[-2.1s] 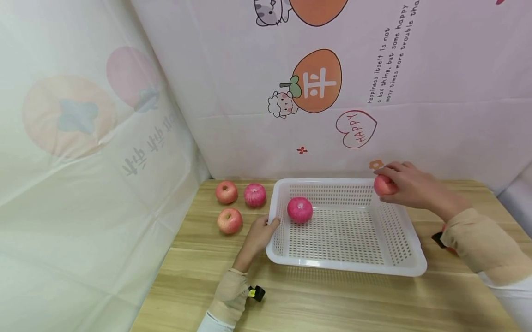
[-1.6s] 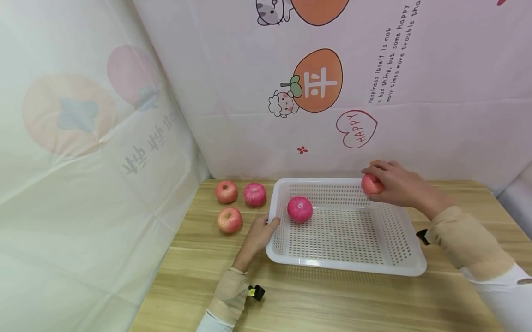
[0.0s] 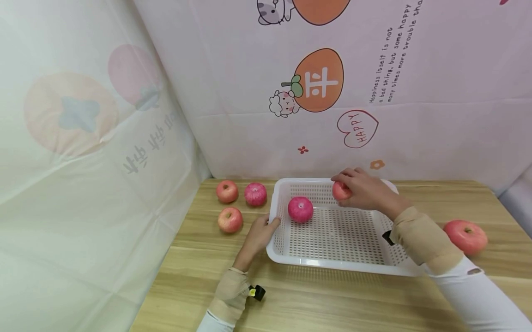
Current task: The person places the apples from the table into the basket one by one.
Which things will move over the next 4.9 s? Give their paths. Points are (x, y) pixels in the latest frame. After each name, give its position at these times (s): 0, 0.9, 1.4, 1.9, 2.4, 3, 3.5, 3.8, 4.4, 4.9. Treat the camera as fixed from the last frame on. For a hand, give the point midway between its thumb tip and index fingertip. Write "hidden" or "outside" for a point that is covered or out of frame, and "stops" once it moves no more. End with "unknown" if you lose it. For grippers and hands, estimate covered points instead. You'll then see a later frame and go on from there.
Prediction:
red apple: (343, 191) (336, 198) (334, 202) (332, 206) (330, 209) (330, 211) (330, 211) (330, 211) (331, 211) (334, 211)
right hand: (341, 192) (334, 201) (331, 204) (329, 207) (328, 210) (328, 212) (327, 214) (328, 214) (329, 211) (336, 206)

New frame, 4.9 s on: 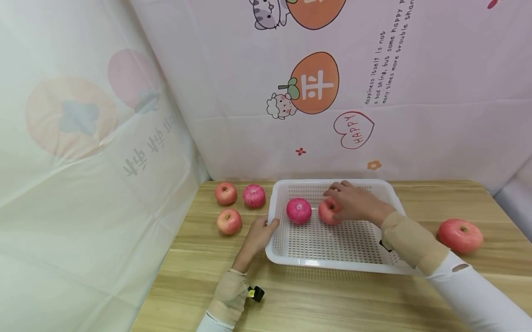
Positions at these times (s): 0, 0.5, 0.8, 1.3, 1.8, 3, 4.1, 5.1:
right hand: (334, 206) (346, 203) (353, 200) (371, 195) (389, 196) (434, 211) (451, 225) (453, 231)

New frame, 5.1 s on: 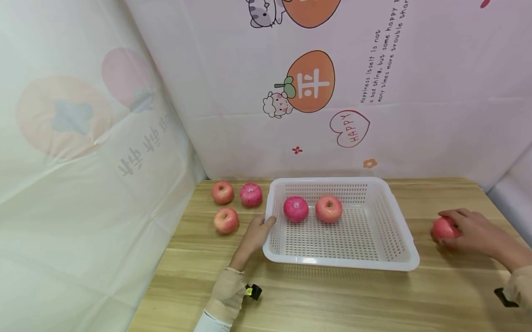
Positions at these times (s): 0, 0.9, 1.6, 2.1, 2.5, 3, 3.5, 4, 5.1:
red apple: (450, 230) (446, 229) (445, 227) (443, 224) (443, 220) (438, 214) (433, 209) (430, 205) (421, 198)
right hand: (448, 228) (448, 228) (447, 227) (446, 225) (446, 221) (441, 215) (437, 211) (433, 208) (422, 199)

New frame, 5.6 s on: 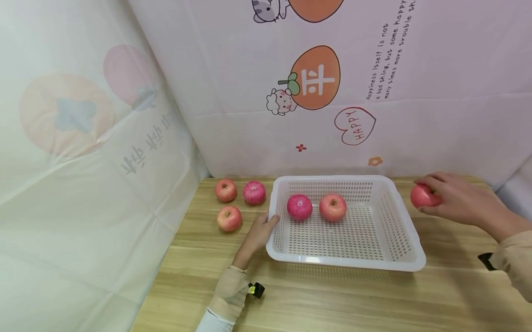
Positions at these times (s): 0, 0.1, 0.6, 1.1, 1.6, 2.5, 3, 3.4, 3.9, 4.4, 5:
red apple: (426, 196) (425, 196) (419, 193) (411, 191) (399, 191) (384, 191) (375, 192) (370, 195) (362, 196) (354, 197) (347, 199)
right hand: (424, 197) (422, 196) (416, 193) (407, 192) (396, 192) (381, 192) (372, 193) (368, 195) (360, 198) (352, 199) (345, 202)

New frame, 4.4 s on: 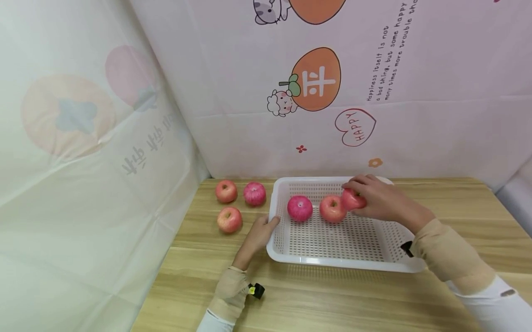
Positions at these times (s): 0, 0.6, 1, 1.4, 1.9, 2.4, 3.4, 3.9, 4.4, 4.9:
red apple: (354, 198) (347, 200) (343, 201) (338, 204) (334, 207) (329, 208) (319, 215) (315, 219) (310, 223) (306, 228)
right hand: (353, 200) (346, 203) (342, 203) (336, 207) (332, 209) (327, 211) (318, 218) (314, 223) (309, 230) (305, 233)

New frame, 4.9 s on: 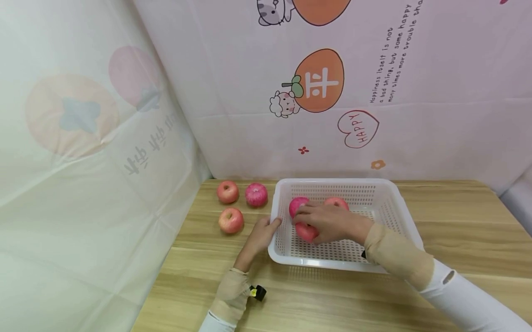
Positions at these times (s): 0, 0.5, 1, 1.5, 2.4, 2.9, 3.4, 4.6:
red apple: (308, 230) (305, 232) (303, 236) (302, 240) stops
right hand: (307, 234) (306, 237) (305, 240) (304, 244) (304, 247) (302, 247) (304, 245) (326, 232)

